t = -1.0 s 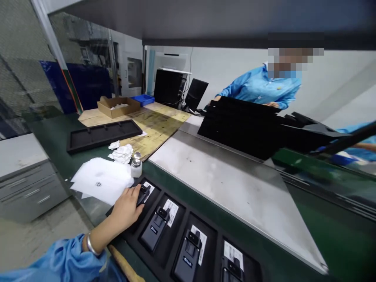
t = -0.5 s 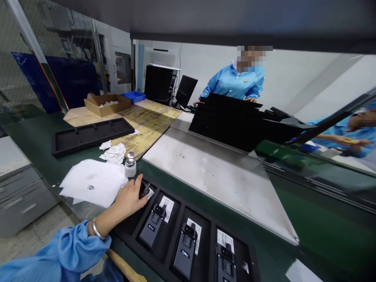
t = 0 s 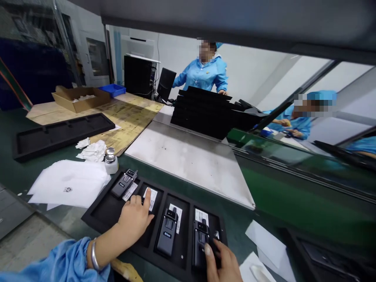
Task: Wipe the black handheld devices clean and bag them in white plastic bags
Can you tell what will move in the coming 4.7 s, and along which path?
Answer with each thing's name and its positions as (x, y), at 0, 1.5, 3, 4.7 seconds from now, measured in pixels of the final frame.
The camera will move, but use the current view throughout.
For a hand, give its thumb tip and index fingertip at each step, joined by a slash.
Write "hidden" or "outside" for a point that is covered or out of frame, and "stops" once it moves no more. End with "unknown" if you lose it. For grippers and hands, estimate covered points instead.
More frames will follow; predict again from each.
black handheld device: (140, 210) (150, 194) stops
black handheld device: (168, 231) (176, 210) (180, 205) (180, 205)
left hand: (148, 211)/(148, 189) (181, 217)/(180, 197) (172, 239)/(176, 239) outside
right hand: (205, 242)/(210, 236) (234, 247)/(229, 239) outside unknown

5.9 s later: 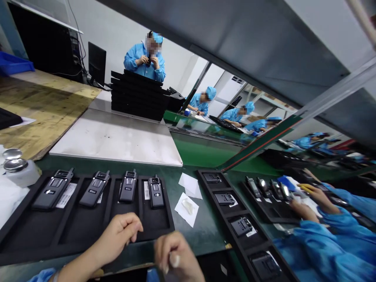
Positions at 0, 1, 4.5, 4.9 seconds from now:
small white wiping cloth: (187, 206) (154, 222) (193, 206) (192, 207)
left hand: (141, 221)/(139, 234) (145, 226)/(147, 214) (95, 209)/(98, 206) (171, 213)/(176, 206)

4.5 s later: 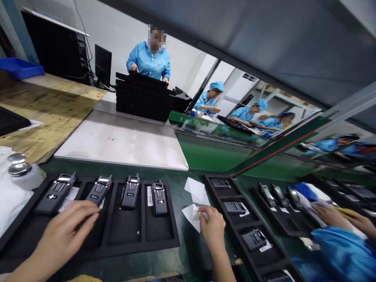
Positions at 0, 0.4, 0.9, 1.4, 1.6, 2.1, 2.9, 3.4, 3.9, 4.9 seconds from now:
black handheld device: (56, 194) (56, 194) (56, 194) (56, 194) (56, 194) (56, 194) (56, 194) (56, 194) (62, 194) (24, 220)
small white wiping cloth: (198, 212) (197, 215) (205, 221) (200, 219) (189, 216) (164, 214) (19, 172) (13, 178) (91, 175) (27, 207)
left hand: (94, 218)/(98, 213) (174, 223)/(180, 214) (193, 209)/(189, 206) (199, 222)/(197, 215) (192, 213)/(188, 215) (162, 215)/(163, 199) (76, 228)/(84, 218) (72, 224)/(82, 220) (65, 194)/(59, 174) (32, 233)/outside
right hand: (201, 211)/(198, 211) (204, 215)/(203, 217) (208, 218)/(206, 215) (205, 218)/(204, 214) (198, 214)/(194, 206) (171, 220)/(169, 214) (27, 171)/(20, 173) (24, 175)/(9, 183) (87, 173)/(93, 171) (49, 197)/(26, 208)

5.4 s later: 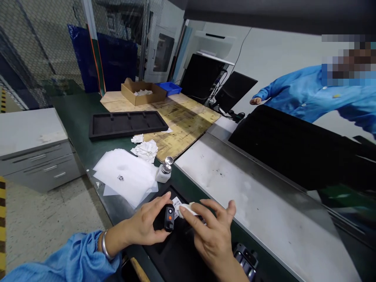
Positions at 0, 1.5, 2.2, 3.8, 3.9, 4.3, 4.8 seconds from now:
black handheld device: (169, 218) (177, 199) stops
black handheld device: (246, 261) (216, 267) (216, 259) (201, 226) stops
black handheld device: (238, 262) (238, 262) (238, 262) hidden hidden (263, 275) outside
small white wiping cloth: (187, 209) (234, 264) (248, 258) (166, 168) (165, 168) (280, 213) outside
left hand: (166, 228)/(169, 194) (214, 280)/(227, 241) (216, 271)/(233, 236) unknown
right hand: (196, 214)/(179, 209) (248, 275)/(228, 265) (267, 277)/(242, 257) (174, 172)/(164, 168) (173, 172)/(164, 168) (296, 227)/(275, 212) outside

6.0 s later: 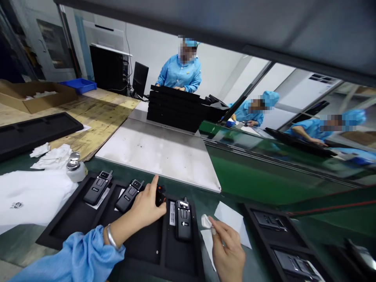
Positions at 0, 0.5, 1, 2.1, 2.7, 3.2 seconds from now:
black handheld device: (183, 219) (187, 224) (197, 234) (190, 253) (189, 239) (182, 210)
small white wiping cloth: (207, 222) (221, 243) (234, 247) (197, 242) (205, 230) hidden
left hand: (163, 201)/(158, 175) (192, 213)/(184, 184) (194, 246)/(198, 203) (186, 264)/(195, 220) (186, 253)/(190, 207) (189, 223)/(185, 190)
right hand: (214, 230)/(209, 220) (226, 254)/(223, 243) (240, 260)/(237, 246) (208, 244)/(194, 241) (217, 238)/(203, 231) unknown

